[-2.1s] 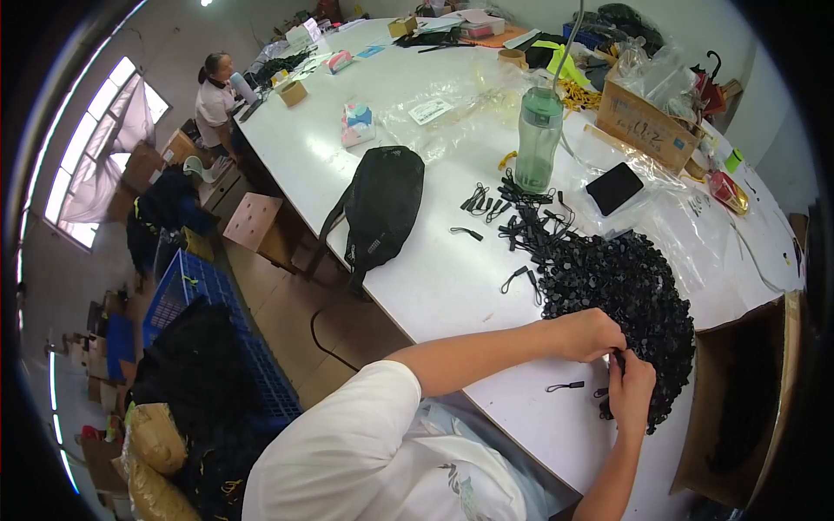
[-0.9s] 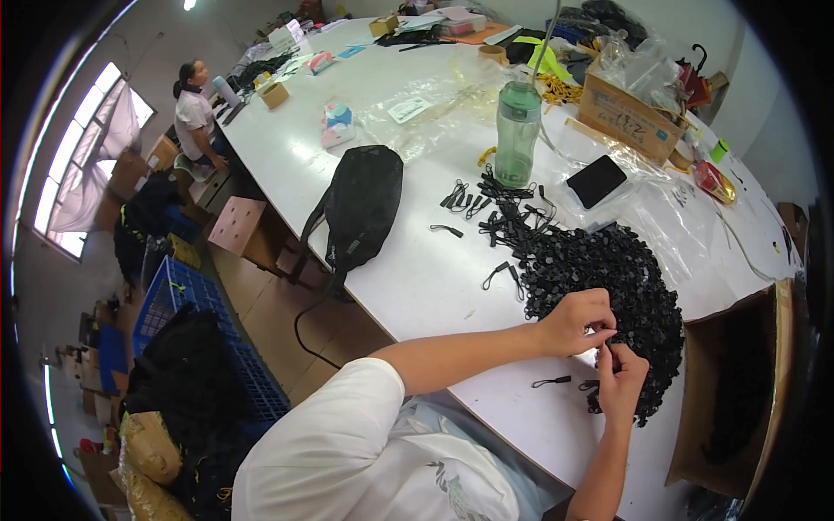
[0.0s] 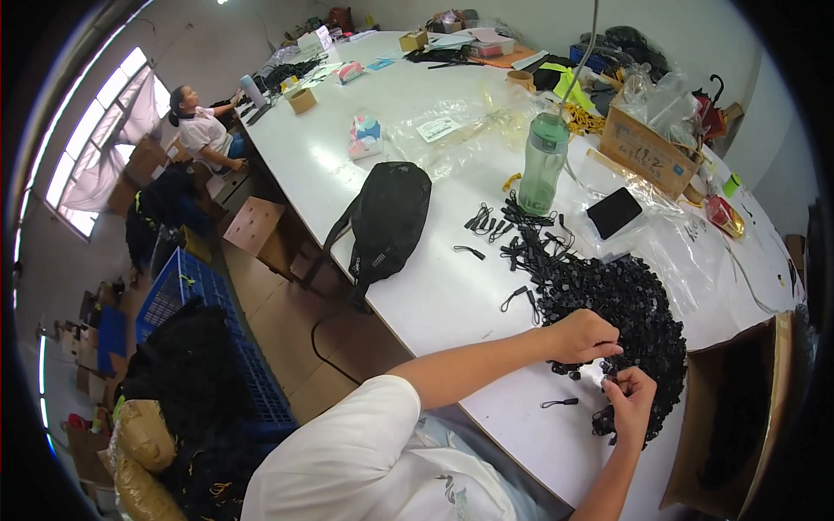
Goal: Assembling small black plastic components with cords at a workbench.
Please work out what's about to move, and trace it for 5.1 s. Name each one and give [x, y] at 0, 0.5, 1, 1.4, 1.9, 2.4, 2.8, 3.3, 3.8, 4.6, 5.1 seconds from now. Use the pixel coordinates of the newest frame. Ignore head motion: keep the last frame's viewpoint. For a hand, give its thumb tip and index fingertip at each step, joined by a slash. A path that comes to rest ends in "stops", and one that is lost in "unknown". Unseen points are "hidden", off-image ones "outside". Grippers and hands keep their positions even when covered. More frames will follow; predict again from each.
bunch of black corded zipper pulls: [623, 387] [640, 403] [646, 394] [604, 384] [602, 387] [613, 399] [599, 396] hidden hidden hidden hidden
left hand: [617, 353]/[601, 348] [600, 326]/[595, 328] [603, 348]/[599, 346] [605, 368]/[588, 371] [613, 350]/[596, 358] [561, 380]/[570, 361] [568, 368]/[568, 360] [582, 364]/[585, 361] [606, 356]/[607, 351] [603, 345]/[594, 343] [594, 348]/[586, 350]
right hand: [605, 381]/[610, 384] [639, 393]/[639, 389] [674, 364]/[666, 362] [625, 355]/[623, 355] [595, 377]/[595, 376] [630, 364]/[625, 373] [612, 362]/[613, 350] [605, 364]/[608, 351] [621, 370]/[623, 356] [609, 368]/[613, 364] [585, 375]/[587, 372]

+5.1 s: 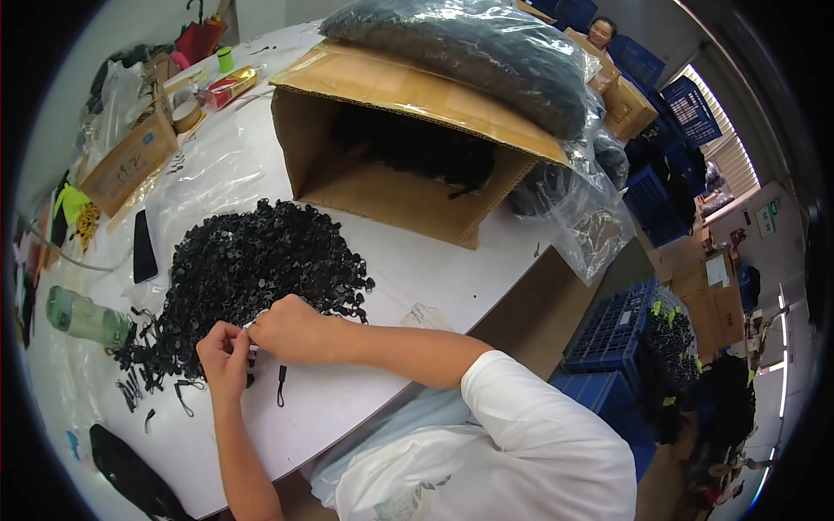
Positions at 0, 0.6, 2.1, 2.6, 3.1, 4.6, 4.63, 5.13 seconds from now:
bunch of black corded zipper pulls: hidden hidden hidden hidden [285, 340] [308, 297] stops
left hand: [241, 328]/[242, 338] [235, 325]/[241, 348] [249, 337]/[249, 323] [266, 338]/[256, 338] [246, 336]/[241, 348] [239, 328]/[237, 329] [239, 328]/[237, 329] [245, 325]/[242, 327]
right hand: [271, 341]/[269, 337] [251, 351]/[258, 338] [263, 338]/[267, 327] [264, 344]/[272, 336] [265, 342]/[280, 338] [277, 273]/[271, 275] [276, 272]/[271, 272] [275, 275]/[270, 261]

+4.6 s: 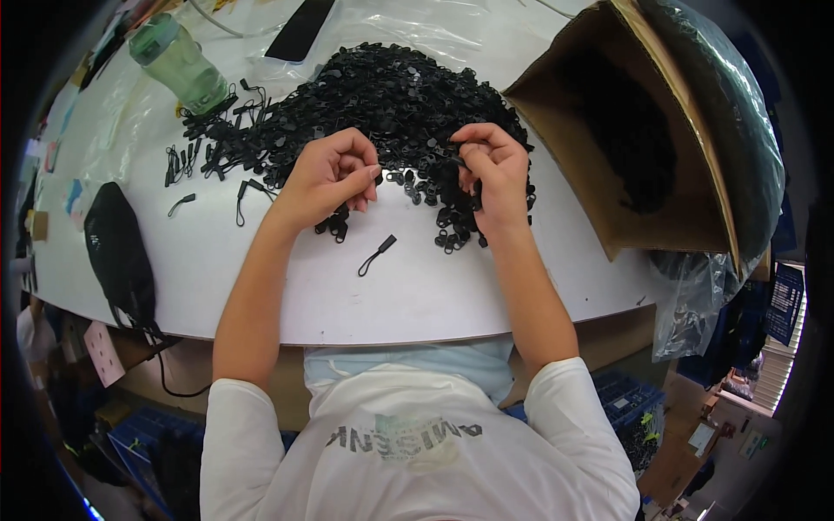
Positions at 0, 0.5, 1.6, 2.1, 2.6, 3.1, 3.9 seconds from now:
bunch of black corded zipper pulls: [476, 190] [480, 197] [471, 200] [450, 201] [447, 203] [444, 205] hidden
left hand: [376, 169]/[371, 168] [385, 170]/[378, 170] [393, 162]/[385, 161] [396, 163]/[393, 164] [398, 190]/[396, 181] [381, 212]/[384, 201] [405, 205]/[405, 196]
right hand: [461, 144]/[453, 140] [465, 147]/[464, 129] [463, 145]/[457, 173] [435, 166]/[424, 178] [422, 182]/[418, 182] [412, 205]/[401, 196] [423, 205]/[414, 195]

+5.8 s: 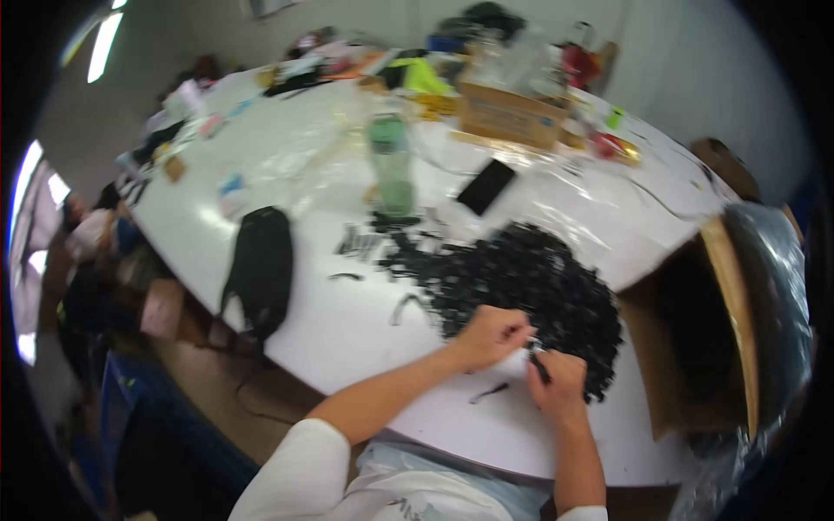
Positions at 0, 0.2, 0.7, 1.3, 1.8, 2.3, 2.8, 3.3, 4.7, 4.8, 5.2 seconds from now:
bunch of black corded zipper pulls: hidden hidden hidden hidden hidden hidden hidden hidden [541, 350] [538, 341] [557, 332]
left hand: [530, 331]/[519, 336] [538, 329]/[521, 335] [547, 348]/[554, 343] [540, 347]/[545, 344] [532, 354]/[540, 345] [535, 349]/[539, 341] [546, 374]/[544, 359] [535, 342]/[532, 340] [538, 350]/[528, 337] [535, 340]/[521, 335] [537, 328]/[530, 327]
right hand: [527, 365]/[535, 358] [534, 361]/[543, 354] [543, 358]/[547, 354] [546, 355]/[550, 353] [544, 355]/[546, 358] [539, 354]/[547, 359] [536, 365]/[537, 359] [533, 358]/[539, 364] [575, 292]/[550, 305] [574, 281]/[550, 293] [605, 290]/[585, 290]

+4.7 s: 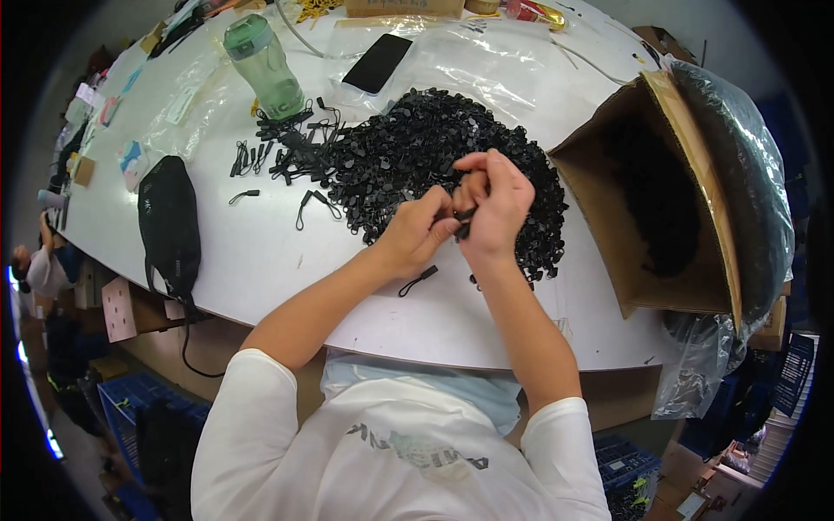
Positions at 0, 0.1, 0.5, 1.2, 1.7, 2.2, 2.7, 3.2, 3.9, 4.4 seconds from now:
bunch of black corded zipper pulls: [463, 224] [456, 214] [481, 200] [476, 237] [512, 234] hidden hidden hidden hidden hidden
black zipper pull with cord loop: hidden hidden hidden [466, 203] [492, 196] [474, 201] [459, 210] [461, 213] [455, 221] [450, 223]
small black zipper slider: hidden hidden hidden hidden hidden [443, 200] [435, 194] [451, 218] [452, 227] [446, 227]
left hand: [462, 224]/[449, 212] [452, 213]/[439, 211] [453, 199]/[446, 199] [455, 213]/[447, 195] [438, 219]/[439, 208] [441, 203]/[437, 192] [432, 193]/[430, 187] [439, 221]/[440, 211] [440, 227]/[445, 220] [436, 226]/[441, 218]
right hand: [491, 151]/[462, 170] [487, 137]/[459, 154] [532, 146]/[504, 147] [482, 187]/[479, 213] [517, 176]/[518, 208] [474, 202]/[481, 202] [465, 211]/[468, 206] [467, 214]/[472, 213] [456, 219]/[460, 219] [448, 228]/[449, 228]

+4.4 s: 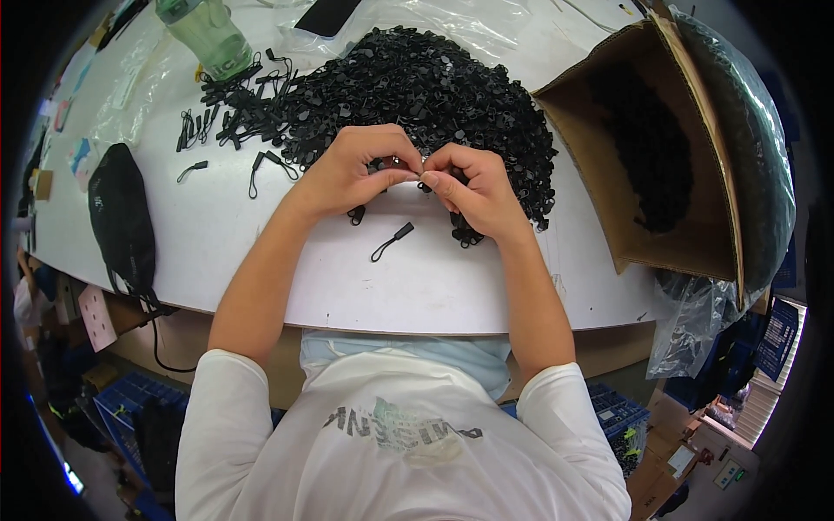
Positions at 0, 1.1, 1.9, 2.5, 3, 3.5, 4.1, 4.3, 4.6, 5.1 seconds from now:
black zipper pull with cord loop: [425, 173] [444, 183] [438, 183] [430, 182] [428, 183] [419, 163] [407, 171] [413, 168] [419, 166] [440, 175]
small black zipper slider: [421, 178] [428, 170] [420, 161] [411, 149] [415, 153] hidden hidden hidden hidden hidden
left hand: [408, 178]/[413, 169] [427, 174]/[422, 179] [424, 150]/[413, 160] [413, 139]/[412, 144] [412, 148]/[413, 145] [398, 160]/[415, 151] [391, 168]/[405, 156] [396, 171]/[412, 156] [406, 165]/[414, 154] [422, 163]/[408, 157]
right hand: [423, 179]/[424, 179] [425, 187]/[437, 177] [411, 187]/[422, 174] [407, 186]/[420, 180] [406, 185]/[423, 187] [416, 172]/[421, 172] [407, 182]/[418, 180] [410, 181]/[422, 180] [416, 178]/[428, 181] [430, 178]/[435, 176]

